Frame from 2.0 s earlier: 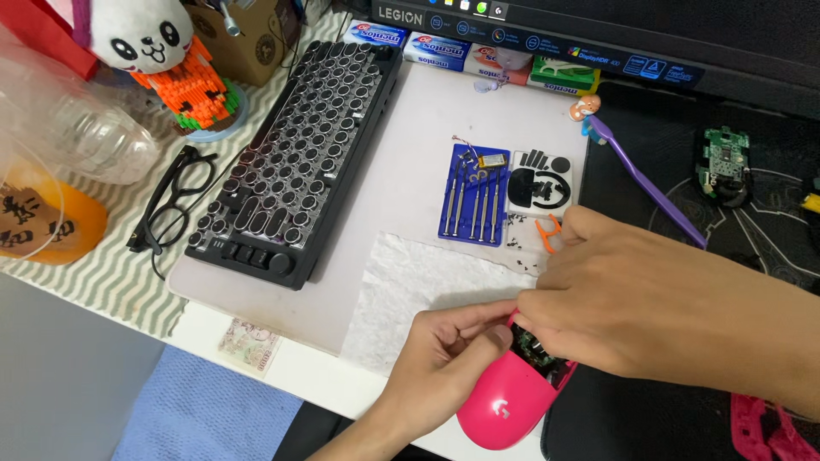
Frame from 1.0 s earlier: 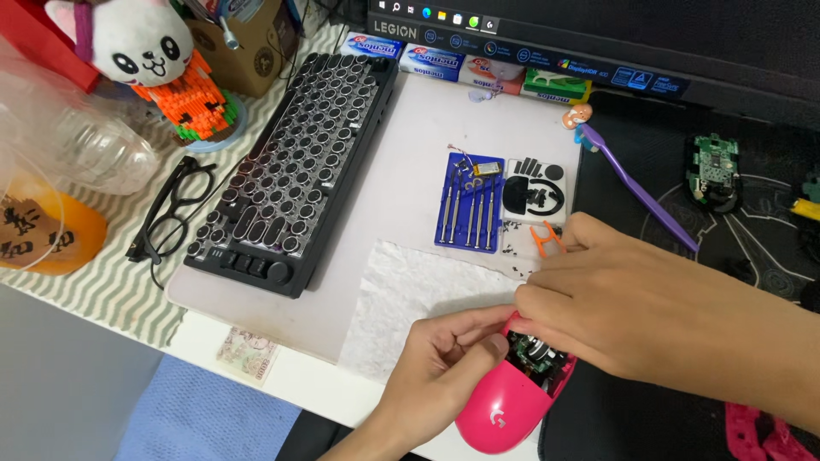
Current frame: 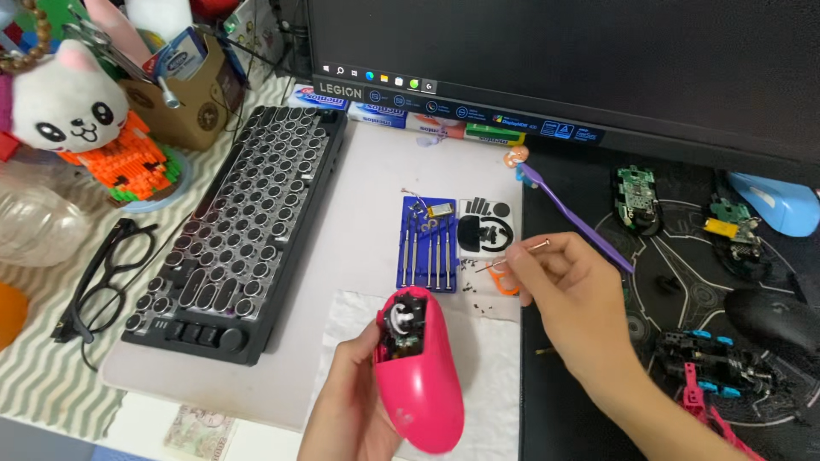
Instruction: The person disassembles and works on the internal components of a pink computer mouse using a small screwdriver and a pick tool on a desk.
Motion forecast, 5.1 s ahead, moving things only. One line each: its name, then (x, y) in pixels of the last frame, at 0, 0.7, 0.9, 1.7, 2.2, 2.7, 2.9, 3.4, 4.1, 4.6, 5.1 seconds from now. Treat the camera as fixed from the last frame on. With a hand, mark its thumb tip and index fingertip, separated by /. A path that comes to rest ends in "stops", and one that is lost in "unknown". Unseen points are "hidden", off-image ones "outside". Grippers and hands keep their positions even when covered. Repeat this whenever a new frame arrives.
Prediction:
pink computer mouse: (418, 368) (421, 359) (433, 364) (421, 365) (416, 368) (437, 387) (437, 389) (443, 393) stops
small silver screwdriver: (512, 256) (505, 257) (500, 258) (505, 259) (517, 253) (514, 307) (509, 307) stops
left hand: (375, 326)/(414, 308) (370, 322)/(419, 297) (384, 324)/(426, 297) (379, 326)/(430, 306) (374, 326)/(432, 305) (400, 352)/(444, 313) (404, 352)/(440, 314) (416, 358)/(441, 320) (417, 365)/(441, 324) stops
right hand: (514, 251)/(515, 256) (500, 261)/(505, 253) (498, 260)/(503, 253) (503, 258)/(505, 252) (516, 249)/(520, 244) (505, 304)/(513, 289) (498, 302)/(506, 289) (495, 299)/(499, 290) (491, 303)/(499, 291) stops

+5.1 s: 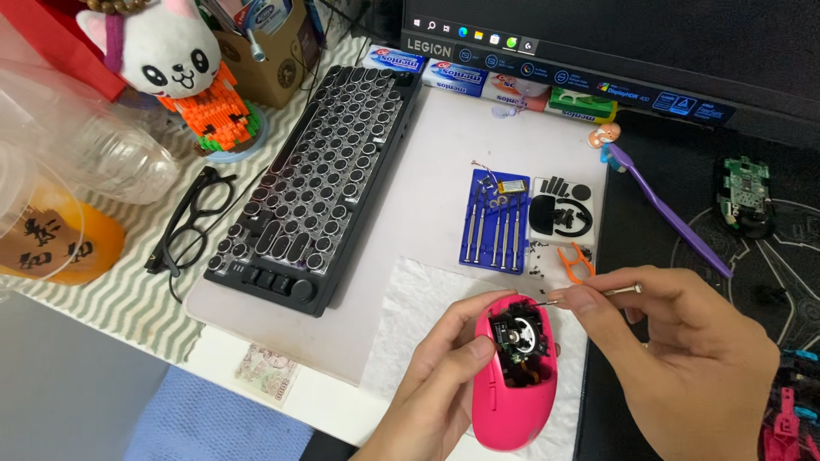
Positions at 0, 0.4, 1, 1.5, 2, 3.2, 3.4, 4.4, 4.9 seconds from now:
pink computer mouse: (515, 374) (515, 374) (513, 373) (513, 372) (513, 373) (514, 375) (511, 374) (396, 310) (394, 309)
small silver screwdriver: (591, 296) (591, 297) (591, 300) (592, 304) (592, 308) (597, 323) (608, 318) (519, 312) (520, 325)
left hand: (487, 339)/(509, 298) (488, 339)/(510, 301) (485, 338)/(508, 297) (484, 337)/(506, 299) (483, 339)/(504, 298) (482, 337)/(505, 301) (479, 331)/(508, 295) (370, 264)/(418, 262) (370, 263)/(416, 259)
right hand: (571, 287)/(589, 276) (572, 287)/(589, 278) (576, 288)/(588, 287) (573, 290)/(588, 287) (568, 295)/(584, 295) (569, 316)/(572, 306) (580, 298)/(592, 307) (511, 321)/(512, 318) (507, 326)/(510, 321)

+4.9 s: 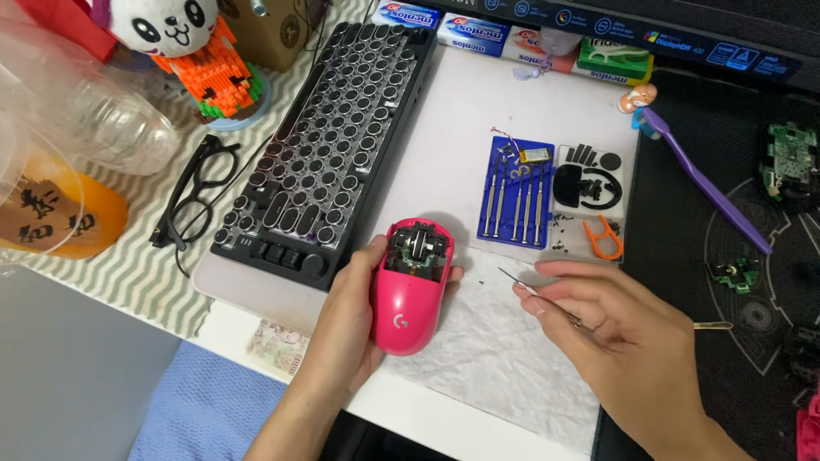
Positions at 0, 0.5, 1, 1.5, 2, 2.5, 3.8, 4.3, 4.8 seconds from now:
pink computer mouse: (411, 286) (412, 285) (413, 286) (412, 286) (413, 285) (415, 287) (492, 361) stops
small silver screwdriver: (548, 303) (549, 296) (546, 293) (536, 301) (528, 301) (537, 301) (585, 327) (577, 326) (576, 324)
left hand: (387, 236)/(434, 232) (387, 238)/(435, 233) (385, 236)/(438, 233) (385, 237)/(434, 233) (385, 237)/(436, 233) (388, 239)/(439, 238) (488, 325)/(507, 289) (490, 319)/(508, 295) (495, 319)/(508, 297)
right hand: (534, 304)/(538, 298) (541, 307)/(536, 275) (543, 307)/(541, 285) (534, 309)/(530, 305) (529, 309)/(524, 302) (537, 306)/(533, 302) (575, 329)/(563, 331) (571, 330)/(559, 332) (573, 328)/(568, 326)

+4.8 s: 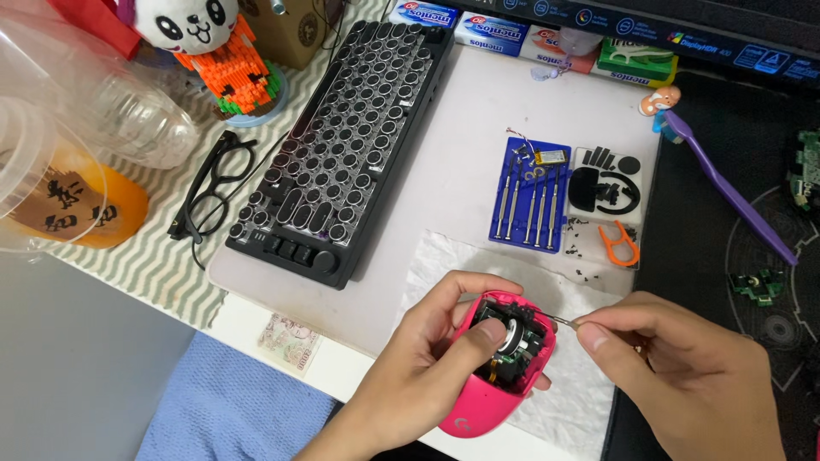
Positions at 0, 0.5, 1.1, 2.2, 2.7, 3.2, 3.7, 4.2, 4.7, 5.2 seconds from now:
pink computer mouse: (497, 365) (495, 379) (502, 385) (515, 395) (522, 405) (529, 407) (512, 359) (534, 345) stops
small silver screwdriver: (587, 329) (577, 337) (584, 342) (589, 346) (601, 362) (608, 367) (615, 343) (622, 344) (615, 341) (614, 340)
left hand: (504, 322)/(518, 300) (513, 327)/(528, 316) (513, 324)/(522, 321) (514, 328)/(519, 323) (515, 327)/(526, 323) (516, 329)/(534, 315) (471, 321)/(506, 258) (522, 343)/(533, 263) (526, 353)/(536, 263) (531, 357)/(541, 264)
right hand: (584, 333)/(579, 331) (582, 342)/(572, 344) (584, 345)/(578, 343) (583, 350)/(571, 345) (581, 339)/(582, 342) (585, 344)/(585, 342) (614, 331)/(603, 327) (621, 343)/(619, 335) (614, 344)/(609, 335) (616, 348)/(612, 336)

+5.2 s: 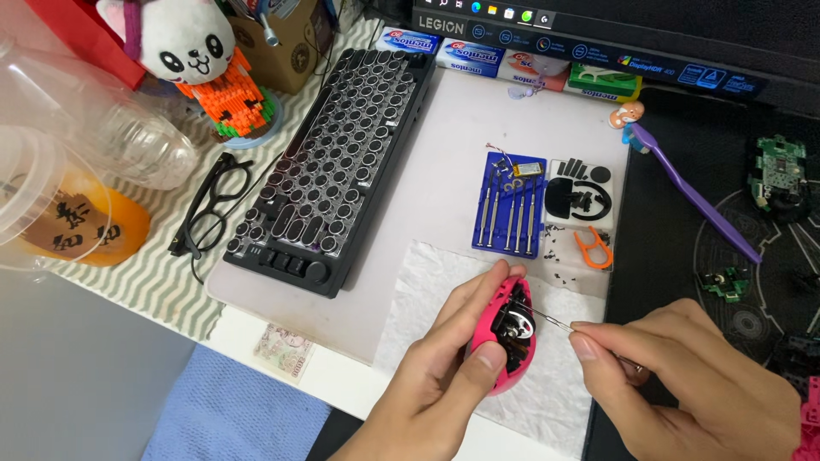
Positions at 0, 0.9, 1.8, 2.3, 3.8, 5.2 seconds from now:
pink computer mouse: (506, 336) (506, 338) (507, 337) (508, 337) (514, 356) (509, 354)
left hand: (495, 344)/(508, 263) (496, 346)/(508, 265) (498, 345)/(509, 266) (498, 346)/(511, 266) (500, 345)/(521, 276) (497, 347)/(518, 278)

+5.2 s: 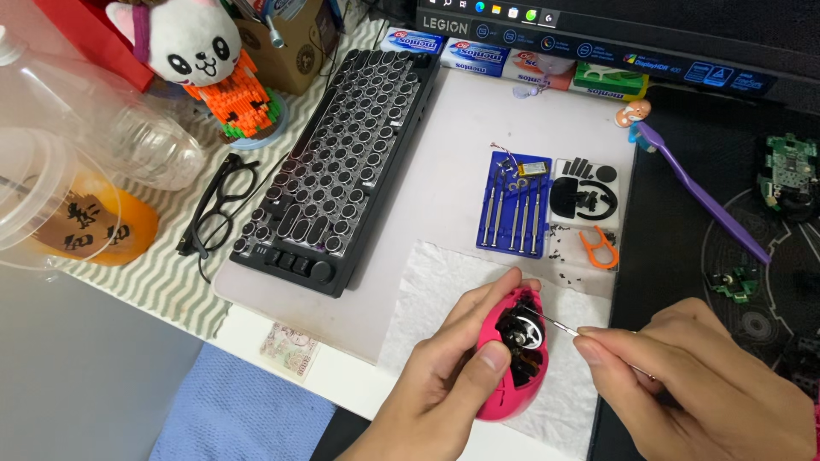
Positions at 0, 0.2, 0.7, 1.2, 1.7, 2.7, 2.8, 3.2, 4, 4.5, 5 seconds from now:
pink computer mouse: (512, 353) (514, 353) (515, 354) (517, 355) (522, 360) (528, 370) (528, 369) (530, 370) (532, 356) (493, 352) (504, 376)
small silver screwdriver: (584, 339) (585, 338) (588, 339) (592, 341) (598, 339) (599, 350) (599, 350) (596, 356) (598, 350) (629, 300) (678, 306)
left hand: (500, 345)/(522, 277) (501, 345)/(522, 277) (502, 346)/(526, 277) (505, 349)/(526, 281) (516, 353)/(536, 284) (523, 363)/(544, 293) (525, 362)/(545, 293) (522, 364)/(546, 294) (536, 383)/(547, 290) (449, 292)/(522, 275) (477, 337)/(534, 299)
right hand: (581, 335)/(587, 338) (581, 333)/(588, 336) (585, 334)/(587, 342) (588, 330)/(589, 339) (601, 339)/(603, 348) (592, 367)/(593, 336) (590, 368)/(591, 342) (584, 366)/(584, 357) (589, 343)/(579, 371) (602, 300)/(606, 288) (652, 297)/(670, 315)

